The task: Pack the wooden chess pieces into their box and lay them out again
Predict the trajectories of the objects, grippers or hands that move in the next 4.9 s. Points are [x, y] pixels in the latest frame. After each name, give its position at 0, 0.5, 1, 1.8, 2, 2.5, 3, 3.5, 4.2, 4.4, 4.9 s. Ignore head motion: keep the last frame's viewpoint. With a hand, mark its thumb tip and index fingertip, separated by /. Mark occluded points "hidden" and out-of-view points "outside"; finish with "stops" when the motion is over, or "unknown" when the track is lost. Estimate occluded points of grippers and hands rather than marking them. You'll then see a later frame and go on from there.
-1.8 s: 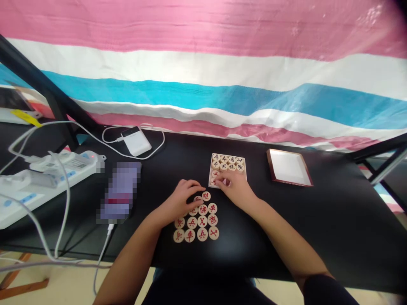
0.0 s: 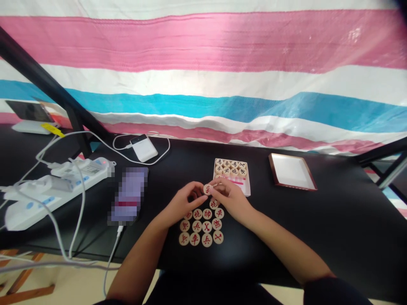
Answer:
round wooden chess piece, red character: [208, 189] [205, 194] [225, 178] stops
round wooden chess piece, red character: [214, 203] [214, 203] [214, 203] [214, 203] [214, 203] [214, 204] [206, 204] [207, 198] [210, 194] [210, 194] [227, 183]
left hand: [206, 197]/[206, 191] [201, 192]/[203, 186] [196, 188]/[198, 184] [199, 192]/[200, 189] [199, 195]/[201, 191] [213, 209]/[219, 204] [209, 206]/[211, 201] [209, 201]/[210, 195] [203, 194]/[209, 189] [205, 194]/[204, 190] [200, 190]/[200, 186]
right hand: [210, 190]/[209, 188] [207, 199]/[203, 188] [225, 182]/[225, 176] [225, 180]/[222, 175] [226, 181]/[223, 176] [228, 181]/[224, 178] [232, 183]/[232, 178] [228, 182]/[228, 178] [211, 200]/[209, 188] [211, 200]/[208, 189] [225, 185]/[230, 181]

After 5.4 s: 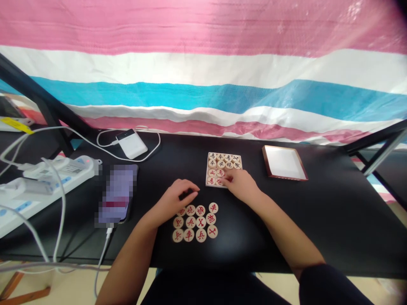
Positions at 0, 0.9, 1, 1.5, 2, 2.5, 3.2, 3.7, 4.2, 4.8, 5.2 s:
round wooden chess piece, red character: [200, 211] [200, 192] [201, 192] [201, 191] [202, 188] [204, 187] [228, 174] stops
round wooden chess piece, red character: [190, 210] [190, 210] [190, 210] [190, 210] [190, 210] [190, 210] [190, 210] [190, 207] [201, 198] [200, 193] [200, 192]
left hand: [196, 194]/[199, 192] [200, 193]/[201, 190] [198, 192]/[203, 189] [199, 191]/[198, 187] [200, 194]/[200, 187] [197, 191]/[199, 186] [193, 192]/[194, 187] [195, 208]/[192, 203] [201, 194]/[199, 193] [198, 195]/[200, 186] [196, 191]/[196, 181]
right hand: [223, 181]/[225, 184] [201, 198]/[202, 194] [201, 195]/[202, 192] [203, 191]/[199, 185] [202, 189]/[202, 186] [206, 193]/[202, 183] [228, 177]/[229, 172] [227, 177]/[227, 170] [199, 201]/[199, 198] [201, 192]/[202, 190] [202, 198]/[195, 187]

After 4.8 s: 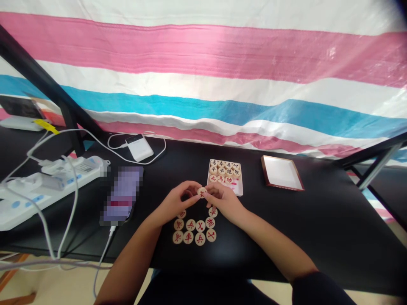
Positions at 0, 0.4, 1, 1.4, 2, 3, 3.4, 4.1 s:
round wooden chess piece, red character: [202, 193] [202, 194] [229, 184] [228, 186] hidden hidden [228, 188] [228, 188]
round wooden chess piece, red character: [181, 213] [181, 213] [181, 213] [181, 213] [187, 206] [219, 185] [238, 181] [236, 180]
left hand: [199, 197]/[201, 189] [197, 193]/[198, 185] [194, 190]/[196, 185] [190, 201]/[191, 196] [191, 205]/[191, 205] [194, 190]/[197, 192] [195, 191]/[196, 193] [211, 218]/[220, 215]
right hand: [202, 194]/[203, 193] [202, 200]/[197, 190] [228, 189]/[231, 184] [229, 187]/[231, 187] [217, 192]/[216, 191] [217, 190]/[217, 183] [237, 184]/[238, 180] [237, 183]/[241, 178]

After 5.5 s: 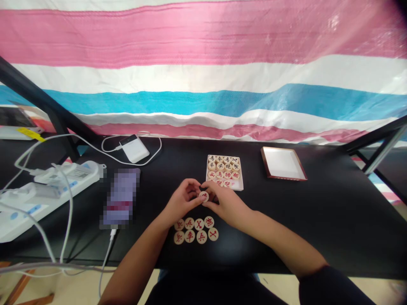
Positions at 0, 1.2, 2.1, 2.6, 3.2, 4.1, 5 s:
round wooden chess piece, red character: [204, 197] [236, 183] hidden hidden [235, 184] stops
round wooden chess piece, red character: [179, 225] [179, 225] [180, 226] [197, 195] [203, 193] [202, 190] [211, 174]
left hand: [205, 198]/[199, 187] [187, 183]/[187, 179] [177, 229]/[184, 223] [196, 201]/[196, 193] [199, 197]/[203, 188] [195, 194]/[194, 180] [193, 222]/[196, 217]
right hand: [205, 204]/[200, 193] [237, 186]/[238, 180] [223, 189]/[223, 192] [208, 197]/[207, 193] [201, 194]/[202, 196] [203, 195]/[199, 187] [213, 179]/[211, 172]

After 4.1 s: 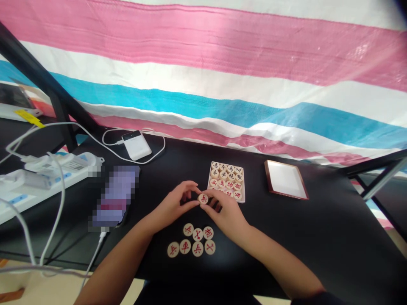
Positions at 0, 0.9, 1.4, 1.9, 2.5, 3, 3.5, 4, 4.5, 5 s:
round wooden chess piece, red character: [203, 199] [215, 183] stops
round wooden chess piece, red character: [188, 229] [189, 228] [197, 208] [204, 196] [223, 182] stops
round wooden chess piece, red character: [198, 235] [198, 235] [198, 235] [198, 235] [198, 235] [199, 236] [198, 211] [203, 205] [211, 199] [231, 185]
left hand: [197, 202]/[197, 187] [191, 233]/[195, 228] [198, 210]/[200, 200] [193, 194]/[194, 187] [194, 197]/[195, 188] [207, 237]/[215, 231] [201, 221]/[203, 211] [204, 211]/[206, 197] [202, 211]/[202, 191] [198, 200]/[200, 193]
right hand: [204, 205]/[201, 196] [217, 188]/[215, 181] [201, 217]/[196, 209] [206, 201]/[204, 192] [224, 187]/[222, 179] [223, 190]/[221, 183] [210, 203]/[207, 199] [201, 208]/[203, 208] [210, 202]/[207, 198] [229, 186]/[234, 185]

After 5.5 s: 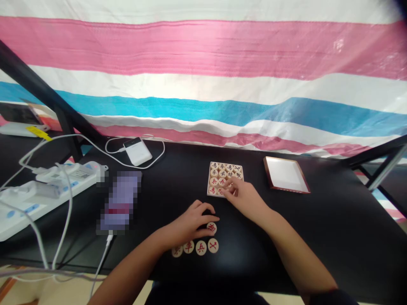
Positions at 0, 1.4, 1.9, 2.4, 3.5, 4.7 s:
round wooden chess piece, red character: [212, 227] [244, 184] [239, 183] stops
round wooden chess piece, red character: [177, 251] [177, 251] [177, 251] [178, 250] [205, 198] hidden
round wooden chess piece, red character: [188, 247] [188, 247] [188, 247] [188, 247] [203, 213] [202, 202]
left hand: [214, 235]/[223, 223] [199, 203]/[200, 193] [198, 203]/[200, 195] [180, 254]/[191, 230] [207, 204]/[216, 192] [205, 210]/[205, 202]
right hand: [225, 191]/[225, 189] [243, 186]/[248, 180] [240, 181]/[240, 183] [231, 194]/[230, 195] [206, 201]/[207, 196] [214, 198]/[210, 195]

